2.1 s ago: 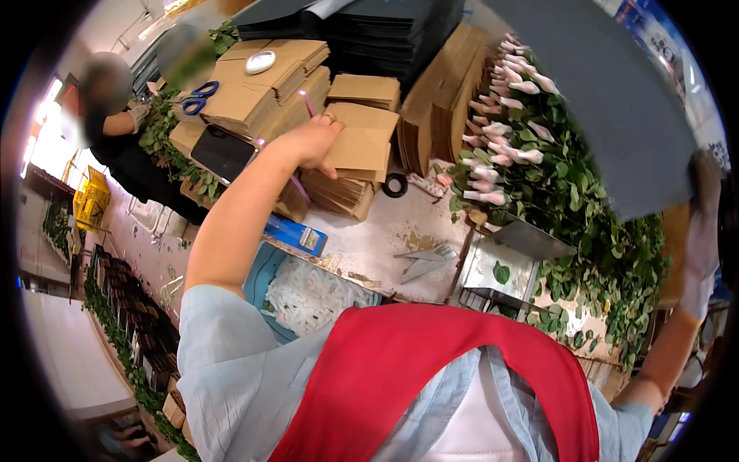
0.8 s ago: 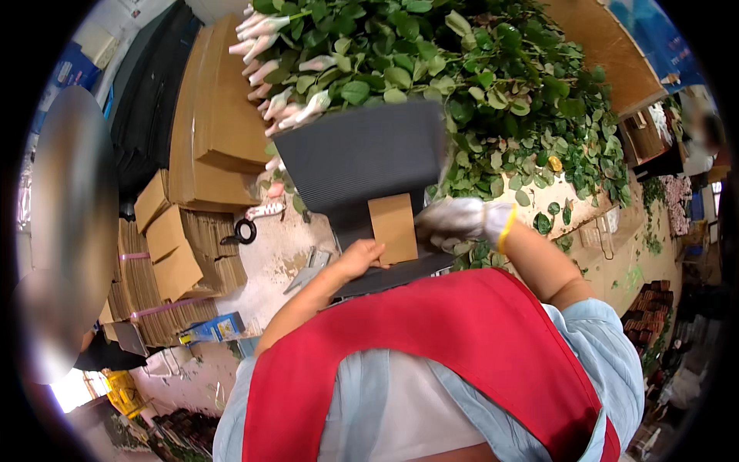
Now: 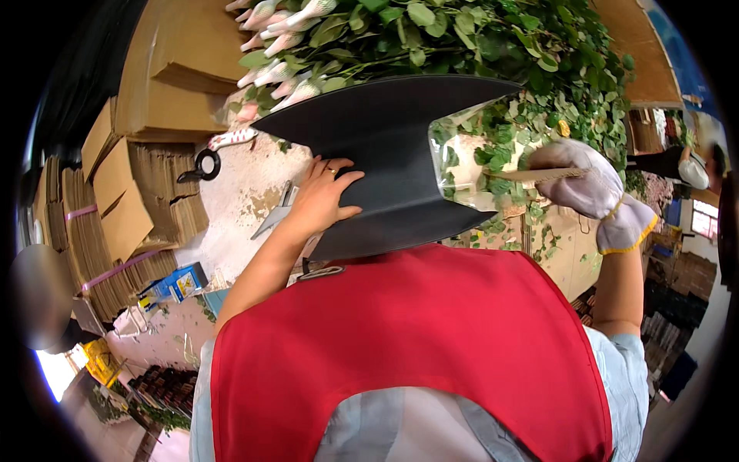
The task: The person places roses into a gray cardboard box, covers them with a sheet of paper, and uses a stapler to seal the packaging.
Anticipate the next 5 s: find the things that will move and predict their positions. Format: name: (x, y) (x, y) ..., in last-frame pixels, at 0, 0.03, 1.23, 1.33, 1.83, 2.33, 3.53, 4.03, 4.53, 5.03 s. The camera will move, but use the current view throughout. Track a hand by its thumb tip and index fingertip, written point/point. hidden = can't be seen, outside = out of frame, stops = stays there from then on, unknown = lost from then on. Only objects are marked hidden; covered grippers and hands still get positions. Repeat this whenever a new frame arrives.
gray corrugated wrapper with clear film: (387, 171) (389, 169) (405, 150) (401, 177) (408, 138) (405, 168) (391, 142) (369, 119) (372, 127) (383, 153)
small brown cardboard piece: (533, 174) (485, 155) (374, 166) (395, 174) (436, 145) (413, 183) stops
pink rose with leafy stem: hidden hidden hidden hidden outside (414, 161) (399, 202) (397, 201) stops
pink rose with leafy stem: hidden hidden hidden hidden hidden hidden (497, 104) (417, 181) stops
left hand: (356, 207)/(361, 172) (357, 208)/(362, 173) (371, 196)/(373, 158) (360, 207)/(369, 163) (353, 198)/(357, 169) (341, 168)/(363, 175) (356, 218)/(360, 201) (354, 213)/(359, 200) (353, 205)/(369, 194) (349, 205)/(367, 186)
right hand: (531, 177)/(527, 172) (508, 174)/(503, 169) (409, 232)/(386, 198) (404, 177)/(377, 131) (524, 8)/(520, 7) (561, 150)/(561, 134) (551, 136)/(548, 124) unknown

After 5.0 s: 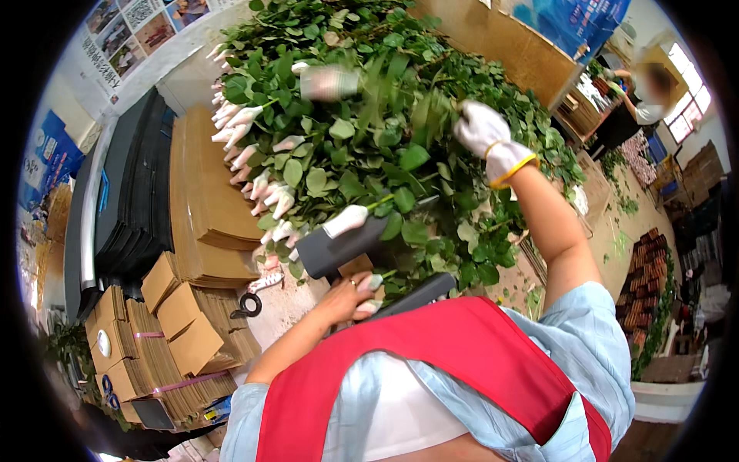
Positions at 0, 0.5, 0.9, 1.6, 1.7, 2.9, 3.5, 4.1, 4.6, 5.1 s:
pink rose with leafy stem: (410, 275) hidden hidden hidden hidden hidden hidden (379, 276) (379, 282) (380, 288)
pink rose with leafy stem: (398, 98) (398, 218) (400, 267) (396, 264) (396, 264) (396, 264) (378, 265) (362, 265) stops
pink rose with leafy stem: hidden hidden hidden (406, 82) (430, 129) hidden hidden hidden hidden (369, 278)
pink rose with leafy stem: (398, 196) (398, 196) (398, 196) (398, 196) (398, 196) (413, 171) (396, 266) hidden hidden (400, 290)
white mesh bud sleeves: hidden hidden hidden hidden hidden hidden hidden (343, 288) (352, 310) (316, 327)
left hand: (367, 313)/(375, 294) (359, 309)/(364, 296) (369, 312)/(363, 290) (367, 303)/(362, 289) (373, 298)/(366, 282) (359, 304)/(358, 276) (366, 305)/(357, 281) (347, 276)/(344, 278) (363, 320)/(356, 318) (321, 342)/(314, 347)
right hand: (459, 121)/(461, 114) (472, 194)/(456, 182) (448, 251)/(449, 247) (493, 116)/(479, 99) (506, 157)/(489, 143) (473, 152)/(464, 136) (395, 279)/(390, 268) (399, 292)/(386, 283) (396, 289)/(382, 284) (393, 289)/(381, 281)

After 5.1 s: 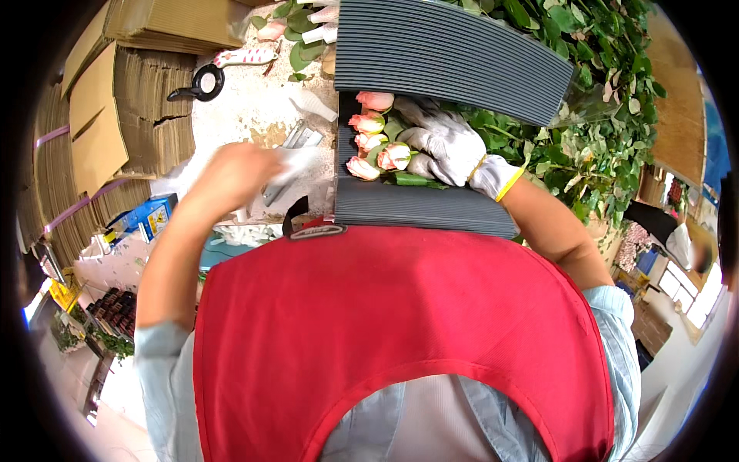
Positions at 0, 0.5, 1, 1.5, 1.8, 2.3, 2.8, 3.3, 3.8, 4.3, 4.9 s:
pink rose with leafy stem: (398, 173) (403, 166) (395, 172) (392, 173) (392, 173) (398, 175) (399, 173) (420, 173) (415, 174) (410, 175) (403, 176)
pink rose with leafy stem: (393, 141) (411, 142) (394, 140) (391, 149) hidden hidden hidden hidden hidden hidden (404, 158)
pink rose with leafy stem: (393, 124) (412, 120) (396, 120) (390, 125) (387, 126) hidden hidden hidden hidden hidden (405, 119)
pink rose with leafy stem: (410, 157) (576, 30) (484, 10) (484, 10) (484, 10) (484, 10) (484, 10) (494, 26) (487, 164) (408, 122) (405, 139)
white mesh bud sleeves: (289, 164) (209, 182) stops
left hand: (280, 174)/(266, 175) (367, 162)/(382, 129) (364, 170)/(365, 145) (357, 176)/(362, 164) (372, 175)/(386, 144) (376, 178)/(386, 149) (366, 153)/(384, 128) (378, 143)/(384, 126) (377, 135)/(385, 110) (380, 141)/(386, 119) (306, 132)/(305, 114)
right hand: (414, 160)/(406, 140) (594, 96)/(595, 38) (417, 147)/(418, 140) (410, 156)/(416, 149) (414, 160)/(411, 149) (402, 137)/(411, 139) (398, 119)/(406, 113) (474, 64)/(471, 49) (490, 137)/(495, 119) (420, 105)/(416, 90) (487, 218)/(463, 196)

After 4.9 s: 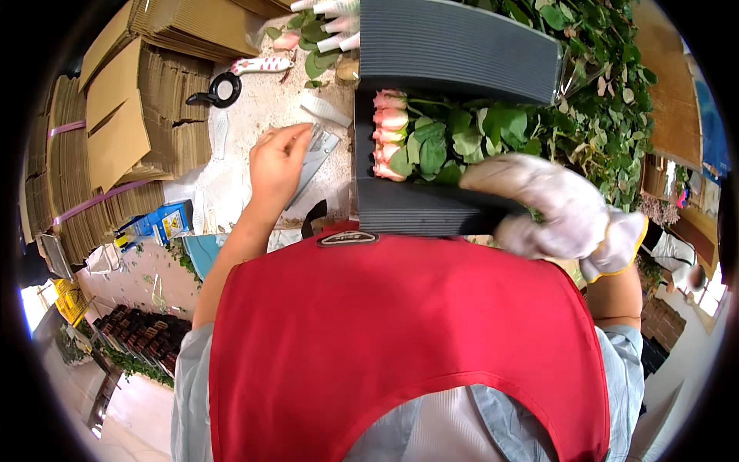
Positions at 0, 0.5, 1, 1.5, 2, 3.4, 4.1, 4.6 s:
gray corrugated sheet: hidden hidden hidden hidden hidden (440, 82) (418, 90) (427, 91)
small brown cardboard piece: hidden hidden hidden (89, 181) (89, 181) (89, 181) (552, 220) (451, 158)
pink rose with leafy stem: (421, 171) (406, 176) hidden hidden hidden hidden hidden hidden
left hand: (321, 140)/(319, 123) (390, 165)/(396, 136) (338, 151)/(338, 131) (395, 175)/(407, 127) (330, 133)/(406, 137) (401, 171)/(416, 121) (385, 172)/(409, 127) (386, 174)/(406, 129)
right hand: (503, 205)/(480, 185) (413, 174)/(420, 170) (445, 160)/(437, 154) outside unknown

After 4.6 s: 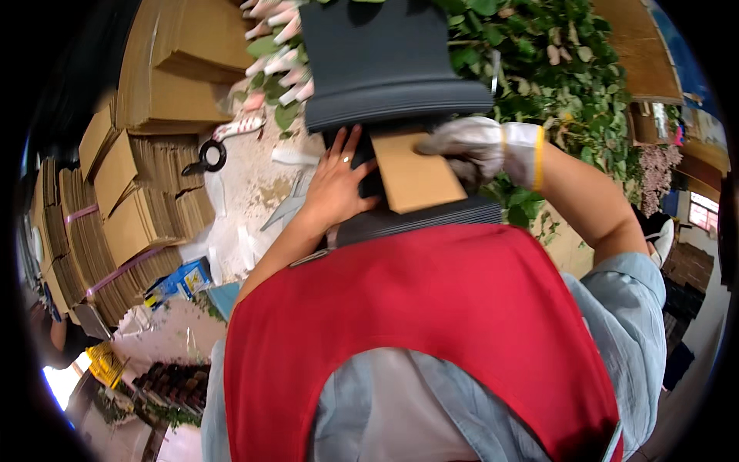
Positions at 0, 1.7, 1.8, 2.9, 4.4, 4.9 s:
gray corrugated sheet: (393, 110) (393, 87) (394, 83) (384, 96) stops
small brown cardboard piece: (416, 171) (371, 171) (371, 171) hidden hidden (362, 142)
pink rose with leafy stem: hidden outside outside (408, 186) (415, 183) (426, 181)
left hand: (372, 197)/(380, 152) (359, 208)/(373, 155) (360, 206)/(373, 153) (357, 219)/(363, 197) (360, 202)/(367, 183) (357, 197)/(368, 179)
right hand: (429, 156)/(421, 158) outside outside outside unknown

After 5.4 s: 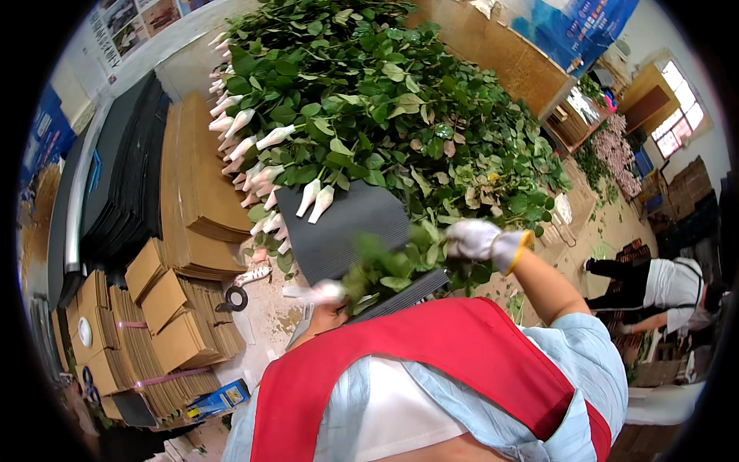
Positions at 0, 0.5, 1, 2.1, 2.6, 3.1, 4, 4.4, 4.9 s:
gray corrugated sheet: (344, 237) (344, 237) (344, 237) (344, 237) (344, 237) (344, 237) (344, 237) (344, 237) (325, 241)
pink rose with leafy stem: (335, 156) (335, 156) (343, 162) (393, 178) (400, 233) (443, 99) (381, 267) (379, 278) (395, 274)
pink rose with leafy stem: (323, 121) (323, 121) (323, 121) (383, 119) (388, 201) (411, 70) (372, 198) stops
left hand: (354, 304)/(356, 291) (353, 316)/(354, 306) (342, 310)/(327, 299) (356, 307)/(361, 294) (354, 302)/(361, 293) (350, 307)/(349, 280) (342, 314)/(341, 291) (344, 312)/(347, 292) (360, 296)/(361, 284)
right hand: (452, 242)/(449, 234) (370, 236)/(368, 231) (387, 111)/(380, 101) (450, 87)/(449, 73) (446, 195)/(418, 176) (529, 101)/(518, 82) (437, 236)/(422, 228) (436, 224)/(433, 213) (365, 240)/(331, 225)

